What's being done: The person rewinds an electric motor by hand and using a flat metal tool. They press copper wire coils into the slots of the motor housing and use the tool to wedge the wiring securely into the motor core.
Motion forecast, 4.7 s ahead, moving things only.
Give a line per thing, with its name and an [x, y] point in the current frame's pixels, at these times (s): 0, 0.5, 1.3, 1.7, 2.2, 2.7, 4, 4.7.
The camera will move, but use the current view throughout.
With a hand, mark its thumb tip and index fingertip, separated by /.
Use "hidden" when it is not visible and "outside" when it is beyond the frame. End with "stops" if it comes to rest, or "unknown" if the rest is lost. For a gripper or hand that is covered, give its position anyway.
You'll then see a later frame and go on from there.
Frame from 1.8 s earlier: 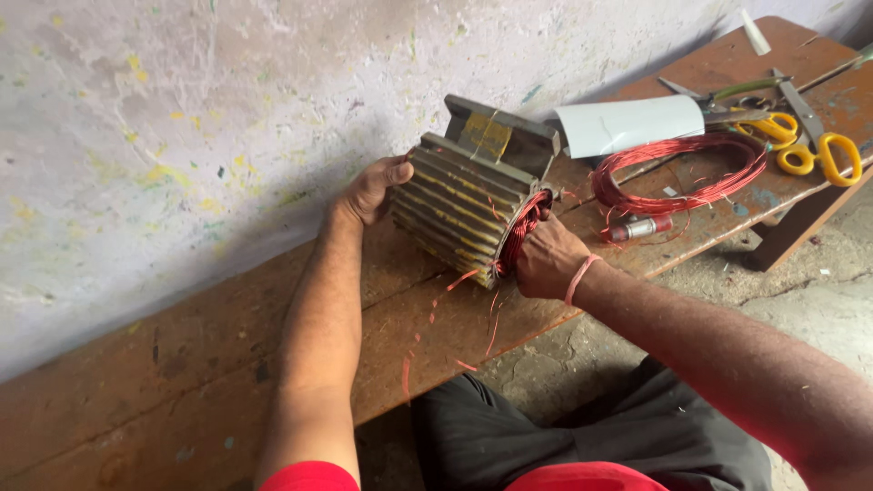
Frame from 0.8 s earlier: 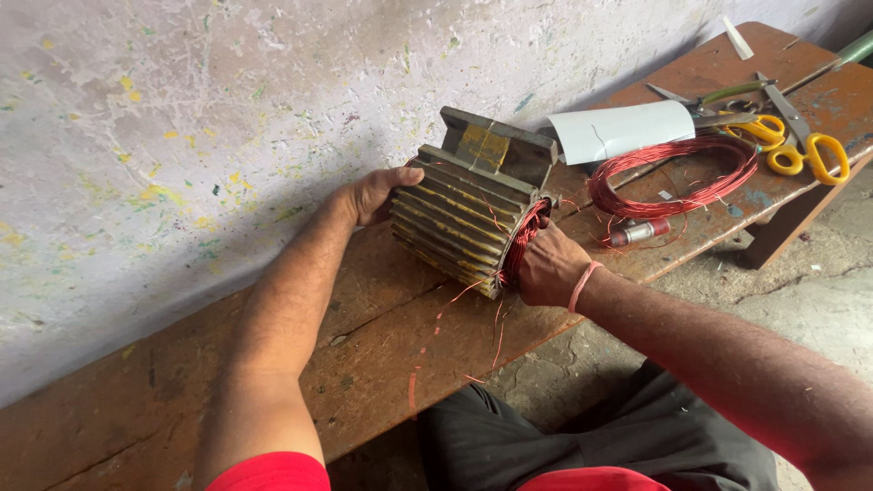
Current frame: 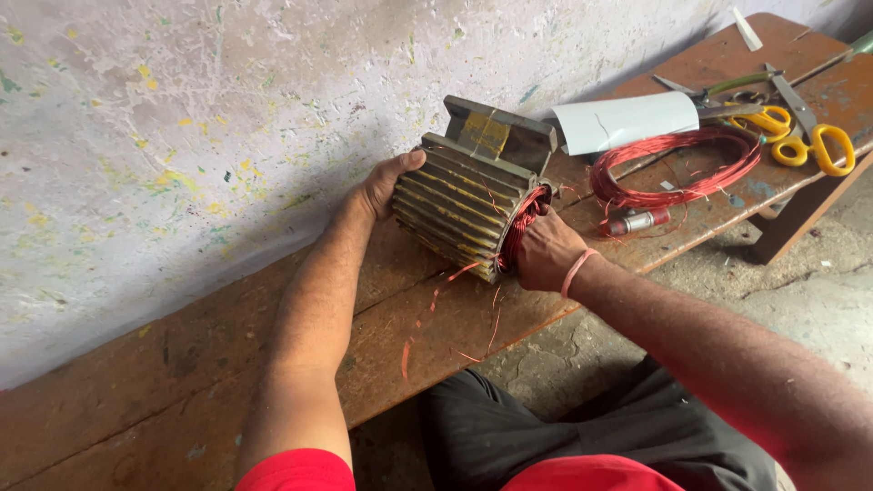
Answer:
left hand: [417, 154]/[442, 167] [413, 149]/[437, 160] [413, 149]/[438, 159] [411, 149]/[435, 157] [411, 150]/[436, 162] [411, 184]/[418, 183] [420, 168]/[429, 177] [417, 168]/[427, 184]
right hand: [528, 262]/[517, 247] [535, 268]/[521, 251] [535, 208]/[559, 206] [532, 267]/[515, 246] [527, 263]/[541, 266] [529, 263]/[538, 263] [525, 267]/[533, 267] [519, 263]/[526, 264]

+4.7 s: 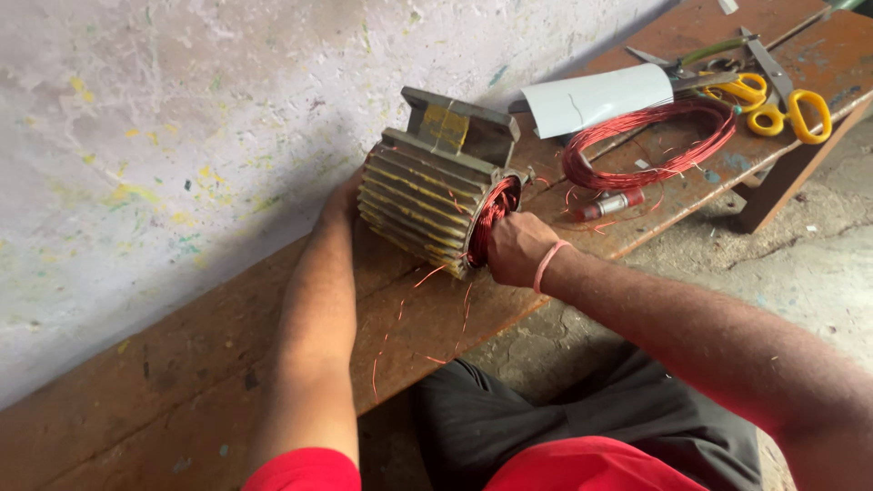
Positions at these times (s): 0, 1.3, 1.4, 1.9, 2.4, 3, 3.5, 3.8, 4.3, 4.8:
finned motor housing with copper windings: [439, 185] [435, 188] [441, 187] [437, 191] [435, 186] [462, 194] [460, 186] stops
left hand: [396, 161]/[408, 177] [376, 153]/[396, 172] [379, 155]/[395, 176] [383, 158]/[395, 180] [364, 171]/[375, 173] [401, 128]/[416, 133] [408, 134]/[416, 133] [408, 133]/[416, 132] [404, 138]/[413, 136] [407, 140]/[417, 136]
right hand: [501, 257]/[508, 258] [516, 269]/[503, 239] [519, 255]/[500, 225] [512, 252]/[489, 229] [518, 259]/[497, 235] [514, 265]/[499, 240] [514, 260]/[508, 243] [511, 260]/[497, 234] [513, 264]/[505, 245] [504, 259]/[501, 238]

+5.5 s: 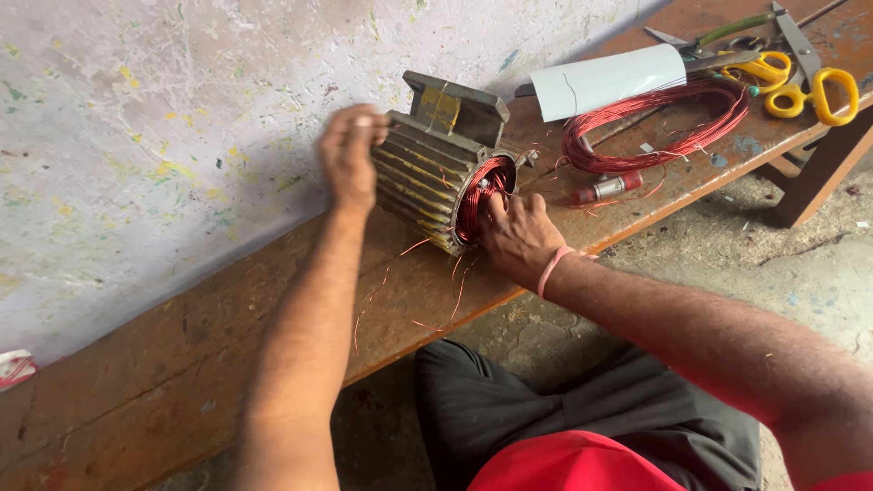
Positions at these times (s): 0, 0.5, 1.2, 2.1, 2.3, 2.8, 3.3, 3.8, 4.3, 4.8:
left hand: [365, 120]/[373, 114] [382, 161]/[391, 165] [404, 147]/[416, 148] [398, 145]/[414, 154] [400, 149]/[412, 163] [392, 139]/[412, 154] [399, 159]/[403, 173] [399, 154]/[410, 169] [400, 154]/[408, 170] [392, 148]/[408, 172]
right hand: [494, 240]/[490, 217] [488, 239]/[483, 204] [478, 249]/[474, 223] [489, 253]/[500, 244] [490, 256]/[501, 244] [491, 257]/[501, 243] [490, 256]/[496, 240] [482, 248]/[493, 233] [486, 247]/[505, 236] [483, 258]/[485, 233]

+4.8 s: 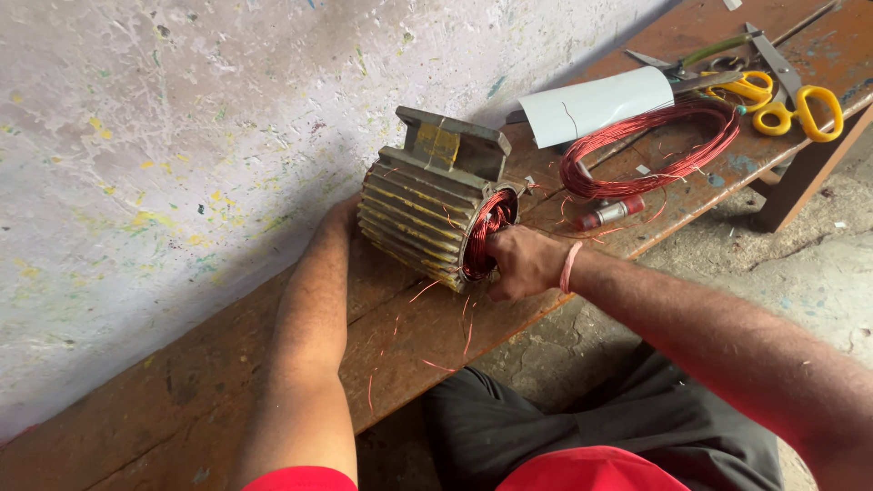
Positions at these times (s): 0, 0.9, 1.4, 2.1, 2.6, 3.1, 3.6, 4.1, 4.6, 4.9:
finned motor housing with copper windings: [436, 200] [437, 199] [438, 203] [442, 200] [443, 198] [442, 195] [435, 199] [440, 205] [459, 186] [441, 186]
left hand: [389, 178]/[405, 201] [395, 180]/[408, 191] [397, 175]/[406, 194] [401, 186]/[409, 197] [399, 181]/[408, 195] [393, 173]/[404, 192] [373, 182]/[384, 190] [486, 316]/[384, 263] [461, 267]/[382, 192] [387, 294]/[374, 284]
right hand: [497, 291]/[495, 265] [495, 291]/[481, 255] [491, 295]/[507, 271] [489, 299]/[511, 274] [487, 294]/[501, 269] [508, 292]/[506, 243] [525, 278]/[496, 243] [507, 275]/[492, 246] [498, 271]/[492, 246] [505, 275]/[484, 246]

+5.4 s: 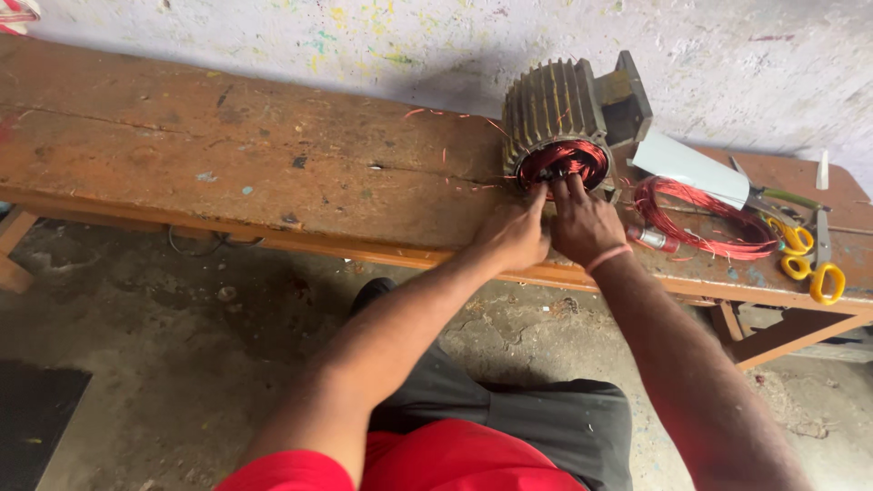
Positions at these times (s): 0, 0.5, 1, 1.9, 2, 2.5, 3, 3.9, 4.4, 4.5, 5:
long flat dark metal tool: [765, 207] [765, 207] [765, 207] [765, 207] [765, 207] [765, 207] [671, 125] [726, 121] [759, 187] [768, 204] [668, 339]
left hand: [537, 240]/[536, 183] [552, 227]/[556, 172] [544, 220]/[547, 208] [543, 228]/[553, 170] [543, 229]/[550, 170] [548, 227]/[562, 170] [545, 216]/[547, 176] [550, 223]/[551, 182] [560, 222]/[571, 198] [573, 235]/[587, 211] [542, 220]/[535, 233]
right hand: [555, 217]/[555, 182] [562, 222]/[561, 182] [568, 214]/[562, 181] [566, 204]/[570, 180] [562, 204]/[566, 179] [578, 208]/[581, 189] [648, 128]/[658, 114] [722, 65]/[713, 65] unknown

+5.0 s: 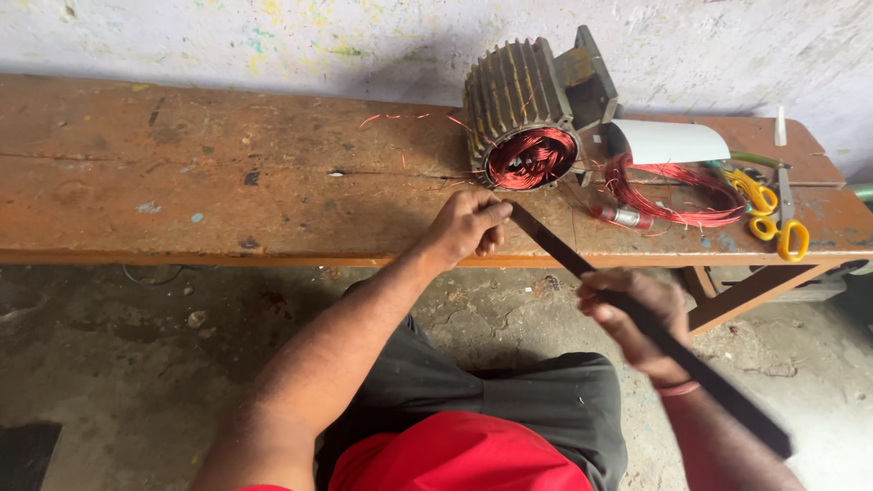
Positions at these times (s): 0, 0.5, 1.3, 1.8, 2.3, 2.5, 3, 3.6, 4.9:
long flat dark metal tool: [641, 319] [609, 266] [579, 242] [561, 217] [583, 243] [600, 245] [593, 231] [582, 215] [689, 182]
left hand: [509, 212]/[503, 226] [541, 211]/[521, 160] [540, 213]/[520, 164] [539, 198]/[525, 152] [535, 208]/[519, 141] [536, 214]/[524, 155] stops
right hand: [604, 311]/[597, 284] [579, 235]/[575, 212] [558, 206]/[552, 190] [547, 199]/[535, 175] [561, 214]/[549, 203] [573, 213]/[566, 192] [568, 193]/[564, 172] [562, 180]/[557, 164] [607, 167]/[589, 158]

